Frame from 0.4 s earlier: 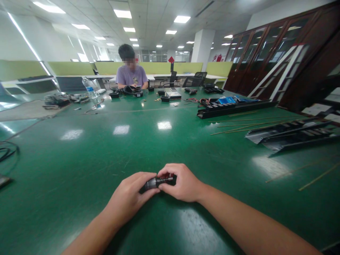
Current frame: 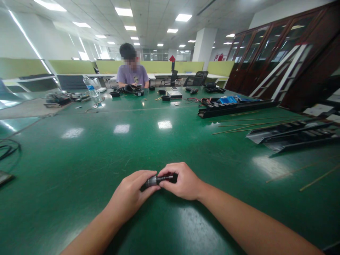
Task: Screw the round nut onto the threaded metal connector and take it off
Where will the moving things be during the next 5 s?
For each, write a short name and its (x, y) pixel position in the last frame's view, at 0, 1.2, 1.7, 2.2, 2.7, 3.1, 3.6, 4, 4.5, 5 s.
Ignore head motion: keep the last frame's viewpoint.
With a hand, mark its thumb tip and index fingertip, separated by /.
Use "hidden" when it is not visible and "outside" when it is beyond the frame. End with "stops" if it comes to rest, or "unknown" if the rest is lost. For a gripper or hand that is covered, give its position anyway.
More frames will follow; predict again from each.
threaded metal connector with gray body: (156, 180) (156, 180) (155, 180) (155, 180) (155, 179) (153, 179) (152, 178) (151, 176) stops
small round metal nut: (159, 179) (160, 178) (160, 178) (160, 178) (161, 178) (161, 176) (162, 176) (162, 175) stops
left hand: (157, 188)/(157, 175) (156, 188)/(157, 174) (156, 187)/(156, 174) (155, 187)/(156, 173) (155, 186)/(156, 173) (153, 186)/(154, 173) (152, 185)/(152, 172) (151, 185)/(151, 171) stops

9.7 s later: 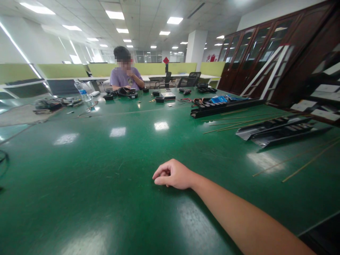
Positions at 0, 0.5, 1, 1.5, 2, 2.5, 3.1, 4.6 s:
threaded metal connector with gray body: hidden hidden (99, 188) (147, 181) (148, 182) (149, 182) stops
right hand: (155, 184)/(153, 181) (154, 184)/(153, 181) (157, 181)/(154, 178) (158, 185)/(150, 173) (156, 187)/(151, 177) (156, 187)/(152, 179) (156, 187)/(152, 182) (156, 186)/(153, 183)

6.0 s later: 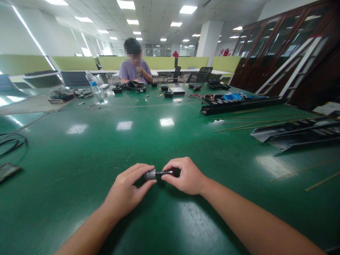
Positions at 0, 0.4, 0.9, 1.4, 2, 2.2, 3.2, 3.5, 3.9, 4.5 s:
threaded metal connector with gray body: (156, 174) (155, 173) (153, 173) (152, 172) (153, 172) (152, 172) (151, 172) stops
left hand: (153, 181)/(155, 169) (152, 180)/(153, 168) (150, 178)/(153, 167) (149, 178)/(153, 167) (149, 178)/(152, 167) (149, 178)/(152, 167) (148, 178)/(150, 167) stops

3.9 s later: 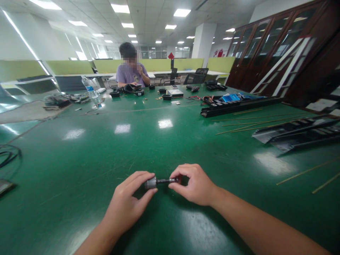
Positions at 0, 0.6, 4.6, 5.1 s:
right hand: (171, 186)/(171, 183) (171, 186)/(172, 183) (168, 189)/(165, 187) (169, 189)/(165, 187)

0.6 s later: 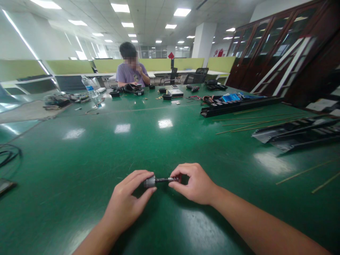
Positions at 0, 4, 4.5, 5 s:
threaded metal connector with gray body: (155, 181) hidden hidden (117, 182)
right hand: (171, 185)/(172, 182) (168, 189)/(165, 186) stops

